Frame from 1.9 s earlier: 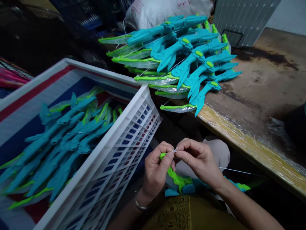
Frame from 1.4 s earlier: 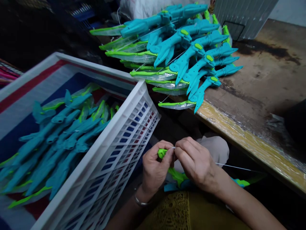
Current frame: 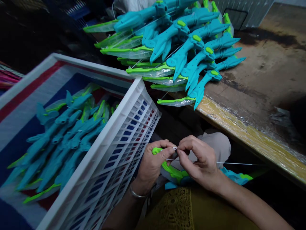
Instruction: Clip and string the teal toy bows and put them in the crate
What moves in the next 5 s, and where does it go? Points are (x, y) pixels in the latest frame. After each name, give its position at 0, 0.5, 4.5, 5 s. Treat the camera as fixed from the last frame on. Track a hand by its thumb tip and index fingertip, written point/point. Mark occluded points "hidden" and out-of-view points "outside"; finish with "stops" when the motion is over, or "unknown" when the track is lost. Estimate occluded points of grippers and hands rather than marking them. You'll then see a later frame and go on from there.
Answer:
teal and green toy bow: (203, 179) (205, 181) outside outside
teal and green toy bow: hidden hidden (232, 131) (238, 126)
left hand: (176, 148)/(175, 151) (177, 149)/(174, 160) (269, 127)/(258, 111) (269, 110)/(248, 111)
right hand: (181, 150)/(180, 157) (177, 154)/(174, 154) unknown

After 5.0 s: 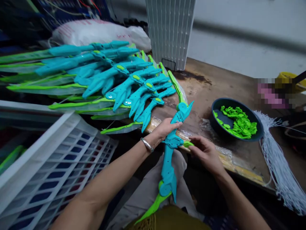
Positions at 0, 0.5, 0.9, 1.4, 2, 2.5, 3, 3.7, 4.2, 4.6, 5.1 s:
teal and green toy bow: (172, 141) (168, 144) (169, 146) (169, 148) (167, 150) (163, 138) (161, 122) (168, 120) (161, 132) (164, 136) (167, 136)
small green plastic clip: (188, 144) (172, 146) (174, 148) (175, 150) (172, 152) (165, 139) (157, 120) hidden hidden hidden hidden
small green plastic clip: hidden hidden hidden hidden hidden hidden hidden (175, 121) (166, 144) (177, 139) (177, 139)
left hand: (184, 124)/(177, 127) (180, 126)/(175, 128) (180, 127)/(177, 129) (173, 153)/(173, 140) (172, 152)/(169, 147) (164, 136)/(159, 131) (160, 116)/(169, 120) unknown
right hand: (192, 144)/(190, 140) (175, 145)/(174, 147) (173, 148)/(171, 139) (175, 150)/(178, 145) (171, 153)/(173, 149) (194, 127)/(194, 128) (212, 109)/(215, 110) (175, 127)/(175, 129) (169, 146)/(164, 143) (178, 142)/(177, 137) (178, 142)/(178, 138)

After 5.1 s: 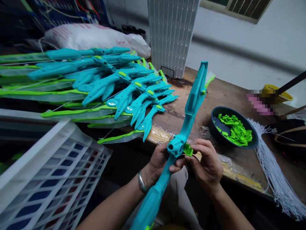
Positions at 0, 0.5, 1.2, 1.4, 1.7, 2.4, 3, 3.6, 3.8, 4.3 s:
teal and green toy bow: (176, 147) (180, 147) (190, 170) (194, 176) (198, 181) (188, 194) (184, 181) (176, 177) (171, 184) (163, 191)
small green plastic clip: (188, 150) (188, 152) hidden hidden hidden hidden (188, 183) (180, 176) (175, 187) (163, 200)
right hand: (188, 153)/(190, 149) (187, 154)/(188, 151) (189, 181)/(197, 174) (193, 188)/(200, 181) (198, 192)/(203, 187) (192, 201)/(191, 195) (187, 183)/(179, 171) (181, 186)/(176, 170) (172, 193)/(174, 181) outside/(194, 172)

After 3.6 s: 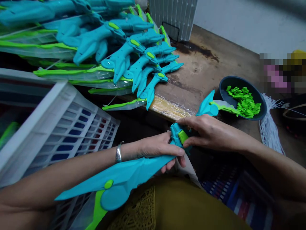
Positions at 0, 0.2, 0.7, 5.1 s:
teal and green toy bow: (178, 136) (174, 140) (166, 142) (172, 157)
small green plastic clip: (183, 136) (177, 143) (167, 149) hidden
left hand: (187, 151)/(185, 164) (184, 150)/(178, 160) (176, 162)/(169, 164) (198, 172)/(194, 178)
right hand: (183, 144)/(179, 131) (175, 147)/(176, 139) (184, 172)/(197, 129) (237, 139)/(229, 137)

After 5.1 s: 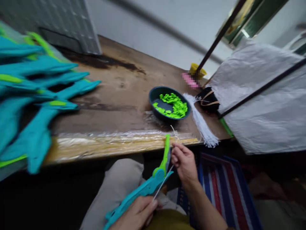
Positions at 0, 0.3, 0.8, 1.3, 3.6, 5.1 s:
teal and green toy bow: (117, 214) (112, 226) outside outside outside hidden
white bow string: (164, 181) (173, 149) (176, 146) (174, 156) hidden hidden
left hand: (157, 202)/(158, 211) (155, 180)/(160, 175) (163, 180)/(165, 169) (162, 179)/(163, 168) unknown
right hand: (172, 147)/(169, 146) (175, 150)/(173, 150) (177, 140)/(175, 143) (177, 140)/(175, 143) unknown

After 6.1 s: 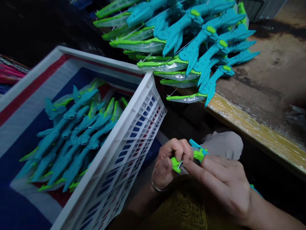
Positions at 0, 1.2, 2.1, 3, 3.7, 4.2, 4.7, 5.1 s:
teal and green toy bow: (229, 176) (225, 178) (226, 174) (224, 175) (226, 175) (225, 174) (223, 173) (223, 169)
white bow string: (181, 164) (260, 171) (264, 168) (254, 165) (253, 167) (259, 168) (251, 165) (248, 159)
left hand: (171, 160)/(177, 164) (185, 145)/(194, 140) (190, 145)/(195, 151) (186, 144)/(189, 153) (190, 146)/(191, 154) (194, 147)/(193, 154) (192, 144)/(190, 150) (192, 140)/(190, 148)
right hand: (197, 174)/(182, 162) (201, 154)/(192, 156) (188, 148)/(200, 151) (192, 149)/(189, 152) (201, 153)/(196, 164) (198, 146)/(199, 155) (197, 143)/(194, 149) (200, 145)/(192, 145)

